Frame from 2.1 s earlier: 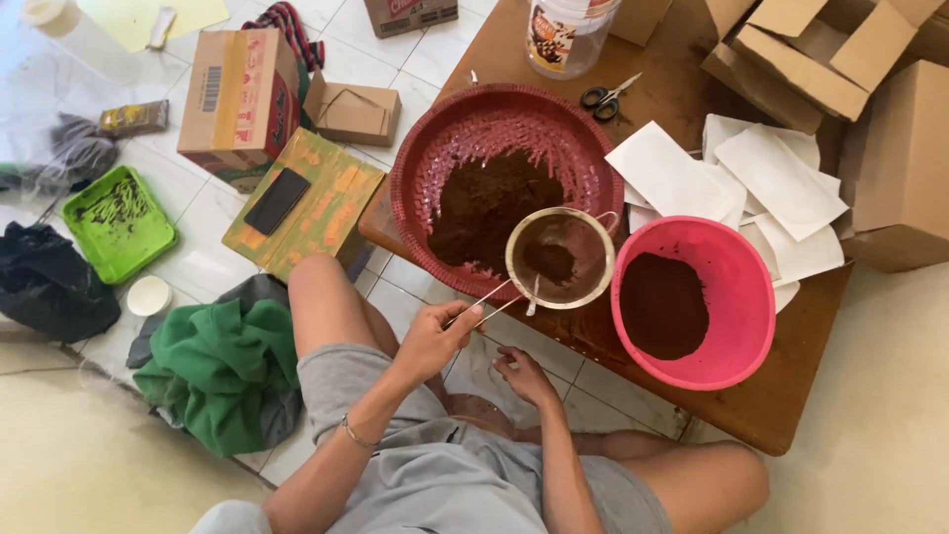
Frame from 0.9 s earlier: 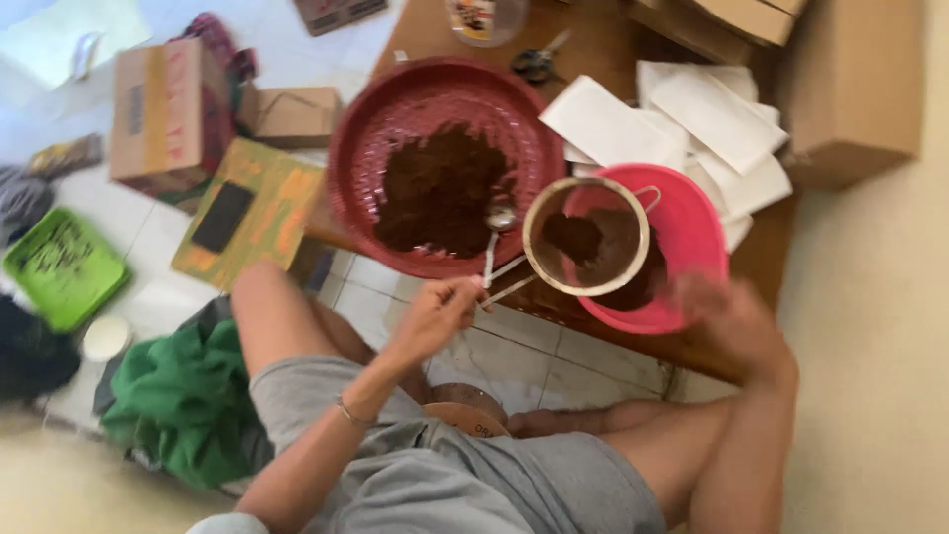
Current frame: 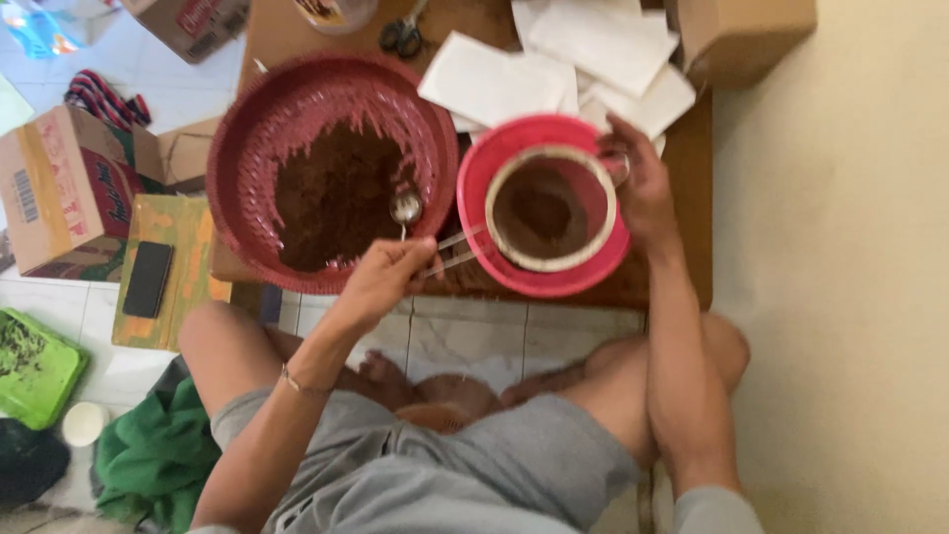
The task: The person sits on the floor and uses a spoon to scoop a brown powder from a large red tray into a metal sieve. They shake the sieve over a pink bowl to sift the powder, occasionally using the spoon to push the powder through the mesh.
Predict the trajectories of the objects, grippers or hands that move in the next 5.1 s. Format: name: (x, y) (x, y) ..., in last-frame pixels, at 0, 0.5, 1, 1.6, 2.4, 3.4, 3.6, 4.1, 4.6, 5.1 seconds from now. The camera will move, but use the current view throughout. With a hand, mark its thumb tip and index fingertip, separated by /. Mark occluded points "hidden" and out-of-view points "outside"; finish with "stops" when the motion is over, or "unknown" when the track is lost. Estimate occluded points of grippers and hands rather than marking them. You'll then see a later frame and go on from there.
metal sieve: (549, 209) (554, 186) (553, 169) (559, 182) (539, 173) (571, 148) (584, 154) (589, 146) (591, 143) (592, 139)
left hand: (435, 243)/(437, 274) (440, 226)/(446, 264) (433, 207)/(440, 240) (435, 210)/(435, 255) (414, 197)/(413, 239) (448, 171)/(441, 209) (462, 173)/(465, 210) (469, 166)/(470, 203) stops
right hand: (615, 171)/(608, 116) (628, 155)/(633, 100) (652, 160)/(637, 109) (645, 165)/(636, 106) (618, 161)/(609, 112) (674, 149)/(663, 107) (678, 143)/(666, 99) (683, 140)/(666, 102) (687, 140)/(658, 111) (691, 141)/(665, 101)

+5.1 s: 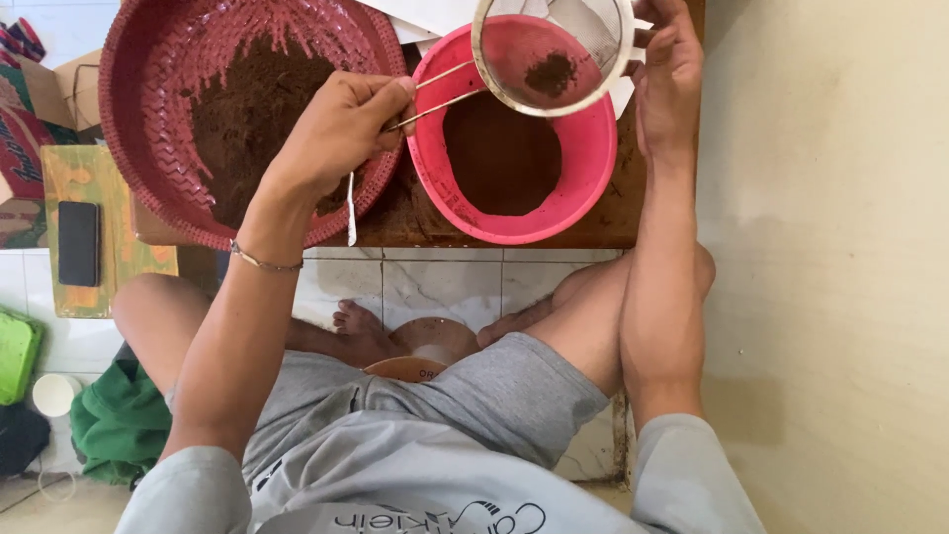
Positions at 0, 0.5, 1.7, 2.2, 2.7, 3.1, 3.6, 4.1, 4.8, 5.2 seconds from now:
metal sieve: (552, 44) (539, 36) (253, 109) (183, 144) (163, 162) (158, 147) (164, 133) (157, 138) (175, 141) (133, 143)
metal spoon: (351, 211) (351, 211) (351, 211) (351, 211) (323, 133) (310, 144) (245, 129) (191, 128) (186, 136) (278, 124)
left hand: (410, 83)/(414, 136) (407, 85)/(411, 131) (187, 229)/(228, 254) (181, 249)/(215, 263) (175, 263)/(208, 272) (168, 257)/(200, 270) (177, 242)/(208, 255) (171, 247)/(201, 259) (183, 249)/(211, 260) (149, 248)/(183, 258)
right hand: (670, 39)/outside (661, 42)/outside (519, 115)/(511, 87) (307, 241)/(315, 177) (346, 174)/(351, 157) (338, 194)/(338, 172) (283, 202)/(280, 179) (244, 195)/(218, 182) (230, 200)/(236, 196) (305, 184)/(288, 166)

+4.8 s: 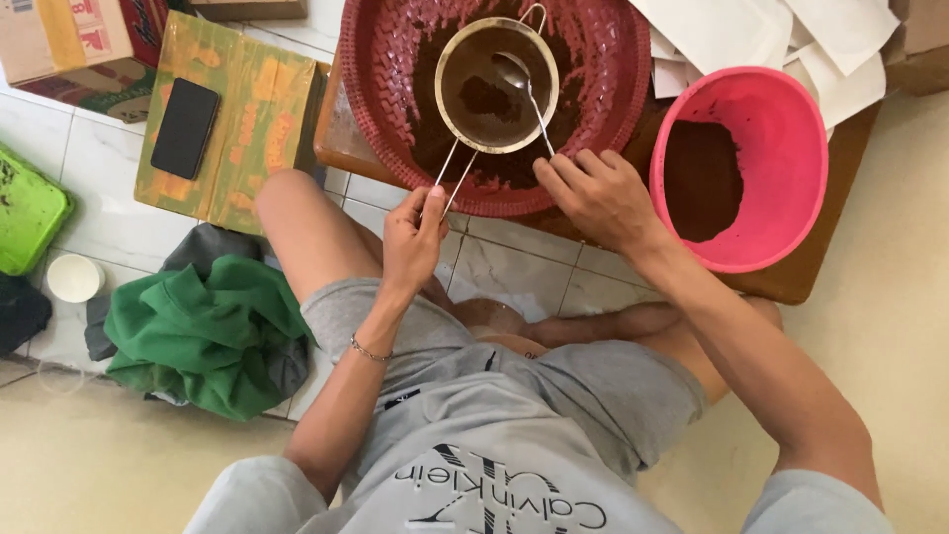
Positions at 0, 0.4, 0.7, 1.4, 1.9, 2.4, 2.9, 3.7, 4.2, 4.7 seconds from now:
metal sieve: (497, 86) (439, 67) (446, 75) (462, 80) (462, 84) (465, 88) (479, 93) (441, 78) (441, 77) (431, 93)
metal spoon: (526, 89) (604, 111) (556, 143) (524, 76) (584, 120) (587, 132) (556, 94) (608, 108) (614, 100) (595, 127)
left hand: (437, 191)/(458, 212) (390, 177)/(417, 199) (393, 184)/(419, 206) (407, 188)/(430, 208) (404, 192)/(428, 212) (410, 196)/(432, 214) (424, 199)/(442, 216) (397, 193)/(419, 206) (397, 196)/(420, 208) (391, 209)/(413, 222)
right hand: (549, 167)/(542, 163) (600, 174)/(594, 152) (566, 190)/(560, 175) (542, 163)/(531, 140) (605, 180)/(601, 155) (605, 188)/(604, 178) (601, 159)/(591, 145) (624, 166)/(624, 156) (631, 159)/(629, 136) (626, 192)/(612, 157)

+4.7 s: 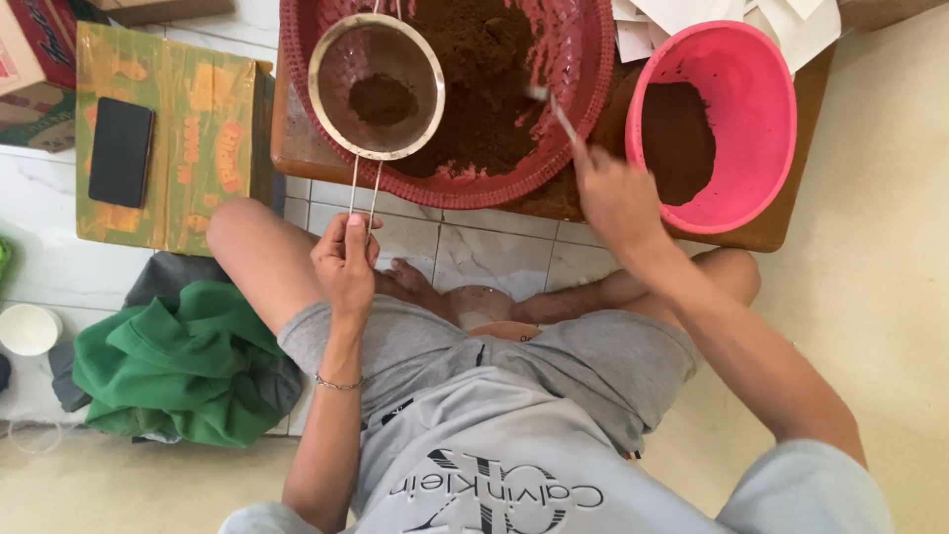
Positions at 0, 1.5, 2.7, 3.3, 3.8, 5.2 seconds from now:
metal sieve: (377, 88) (388, 104) (372, 89) (364, 98) (369, 99) (389, 90)
metal spoon: (553, 104) (566, 123) (571, 75) (517, 43) (539, 45) (515, 98)
right hand: (592, 167)/(574, 132) (591, 176)/(578, 158) (597, 131)/(593, 106) (552, 90)/(542, 76) (569, 88)/(566, 66) (526, 229)/(576, 183)

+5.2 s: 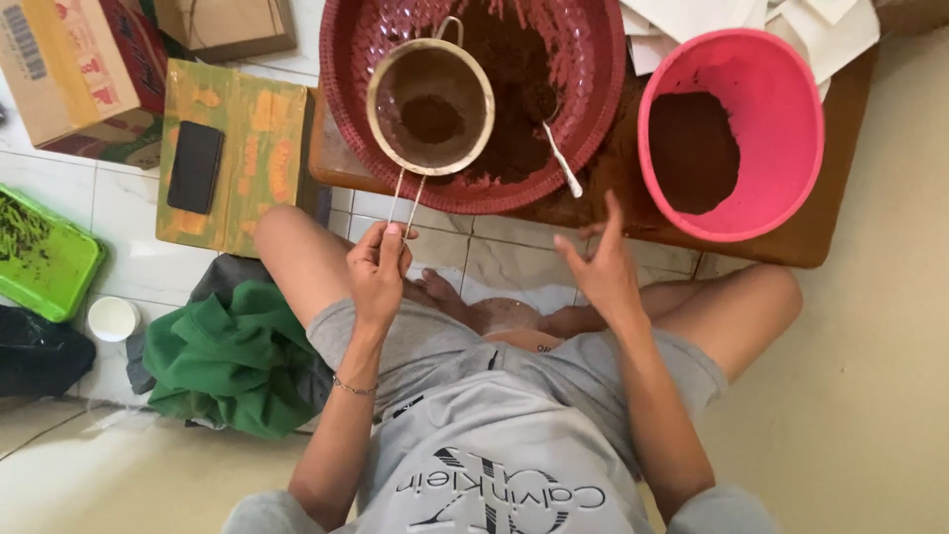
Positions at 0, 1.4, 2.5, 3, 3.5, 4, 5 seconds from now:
metal sieve: (430, 107) (682, 75) (706, 94) (719, 91) (735, 82) (782, 72) (855, 71)
left hand: (394, 226)/(415, 237) (556, 160)/(571, 194) (570, 153)/(581, 188) (583, 142)/(591, 181) (603, 114)/(600, 157) (644, 96)/(643, 137) (717, 63)/(694, 112)
right hand: (560, 241)/(613, 197) (807, 38)/outside (830, 47)/outside (864, 39)/outside (866, 64)/(802, 11) (868, 71)/(813, 20) (924, 80)/(885, 24)

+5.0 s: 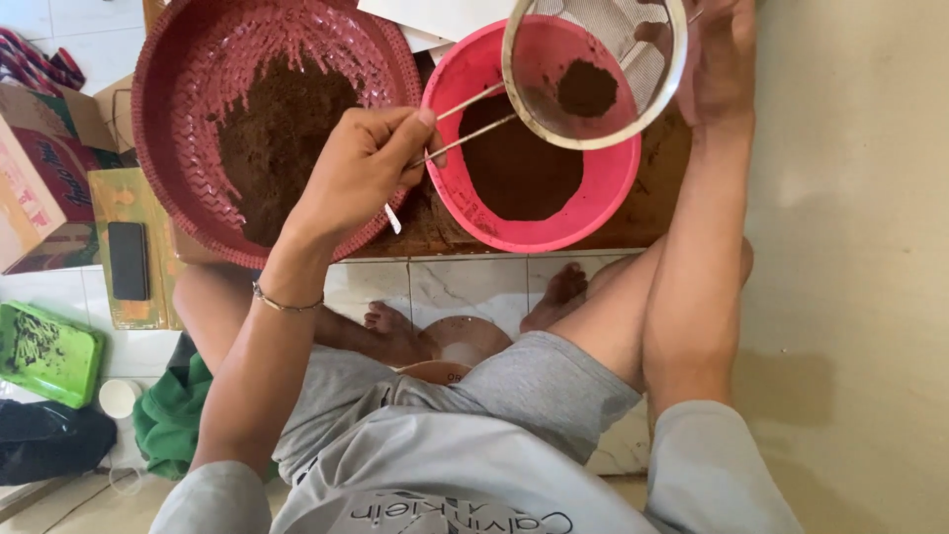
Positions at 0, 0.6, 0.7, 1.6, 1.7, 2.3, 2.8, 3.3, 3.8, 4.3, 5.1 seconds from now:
metal sieve: (593, 62) (593, 46) (599, 52) (561, 75) (546, 56) (544, 89) (524, 105) (497, 87) (498, 90) (489, 71) (496, 92)
left hand: (428, 115)/(424, 171) (431, 109)/(436, 163) (433, 116)/(436, 173) (405, 141)/(412, 192) (398, 137)/(425, 165) (394, 159)/(399, 208) (382, 172)/(380, 218) (365, 165)/(369, 215) (368, 166)/(371, 219) (359, 159)/(364, 212) (362, 171)/(368, 221)
right hand: (724, 21)/outside (728, 19)/outside (733, 14)/outside (690, 23)/outside (692, 25)/outside (675, 25)/outside (649, 43)/outside (629, 55)/outside (618, 60)/outside (611, 59)/outside (598, 65)/outside

